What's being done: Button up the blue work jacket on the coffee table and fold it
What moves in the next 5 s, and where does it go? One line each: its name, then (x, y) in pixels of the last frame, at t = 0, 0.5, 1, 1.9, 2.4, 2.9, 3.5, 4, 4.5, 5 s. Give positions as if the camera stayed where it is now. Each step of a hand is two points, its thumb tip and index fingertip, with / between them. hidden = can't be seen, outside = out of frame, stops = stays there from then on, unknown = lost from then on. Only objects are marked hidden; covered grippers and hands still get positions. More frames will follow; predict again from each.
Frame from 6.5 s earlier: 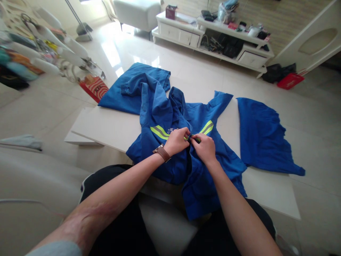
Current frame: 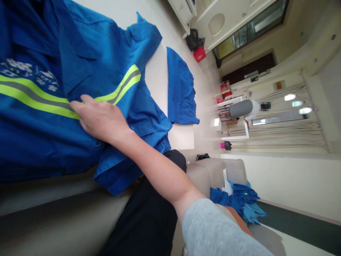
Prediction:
blue work jacket with reflective stripes: (80, 117) (81, 117) (98, 116) (92, 109) (91, 113) (92, 113) stops
right hand: (84, 113)/(71, 111) (85, 110)/(80, 109) (135, 77)/(132, 78) (115, 85)/(110, 84) (113, 87)/(107, 85) (110, 86)/(105, 87) (107, 87)/(104, 89) (108, 89)/(103, 89) (111, 92)/(104, 90) (107, 89)/(103, 89)

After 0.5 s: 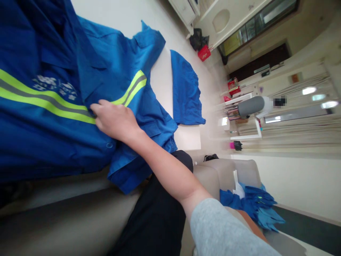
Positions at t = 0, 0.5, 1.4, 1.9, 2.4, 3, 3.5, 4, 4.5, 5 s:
blue work jacket with reflective stripes: (96, 121) (110, 120) (105, 114) (104, 117) stops
right hand: (99, 115)/(95, 114) (141, 82)/(139, 83) (124, 91)/(120, 91) (122, 93)/(117, 92) (119, 93)/(115, 93) (117, 93)/(115, 96) (118, 95)/(114, 96) (120, 98)/(115, 96) (117, 95)/(114, 96) (116, 94)/(113, 96)

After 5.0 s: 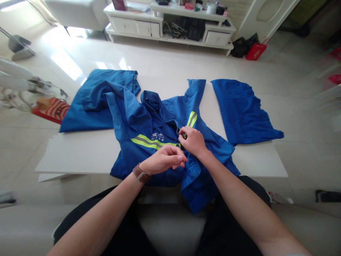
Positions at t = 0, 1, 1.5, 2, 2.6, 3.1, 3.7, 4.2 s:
blue work jacket with reflective stripes: (177, 151) (179, 153) (175, 142) (168, 134) (176, 139) (172, 140) (174, 139) (175, 138)
left hand: (186, 158)/(182, 163) (164, 155)/(163, 142) (162, 145)/(161, 133) (151, 139)/(147, 128) (126, 117)/(123, 115) (97, 111)/(100, 115) (94, 114)/(92, 113) unknown
right hand: (181, 135)/(179, 136) (187, 145)/(184, 133) (181, 137)/(185, 126) unknown

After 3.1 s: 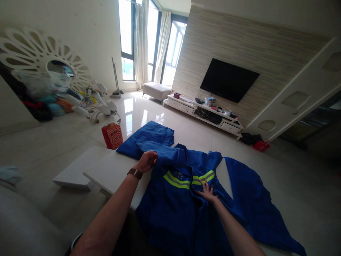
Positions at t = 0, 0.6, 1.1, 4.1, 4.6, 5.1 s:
left hand: (156, 153)/(156, 156) (149, 152)/(148, 152) unknown
right hand: (195, 190)/(201, 180) (195, 190)/(201, 180) (195, 189)/(200, 180) (197, 230)/(195, 212) (197, 229)/(195, 211) (195, 224)/(193, 207)

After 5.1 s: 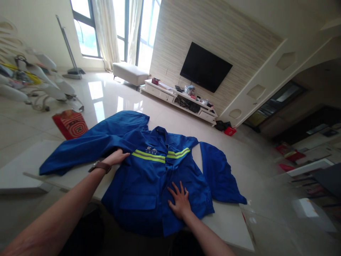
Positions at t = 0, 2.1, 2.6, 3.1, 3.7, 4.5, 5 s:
blue work jacket with reflective stripes: (164, 175) hidden (156, 175) (158, 179) (159, 174) (164, 176) (164, 172)
right hand: (169, 201)/(168, 188) (176, 181)/(178, 174) unknown

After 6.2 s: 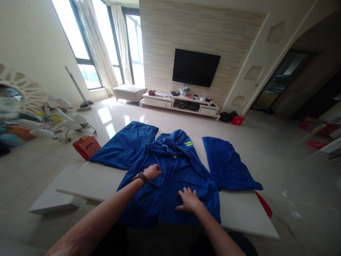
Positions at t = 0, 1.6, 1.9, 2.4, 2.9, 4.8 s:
blue work jacket with reflective stripes: (173, 173) (186, 173) (180, 171) (176, 171) stops
right hand: (176, 212)/(178, 197) (167, 205)/(167, 196) (167, 208)/(167, 197) (168, 206)/(168, 197) (171, 206)/(170, 199) unknown

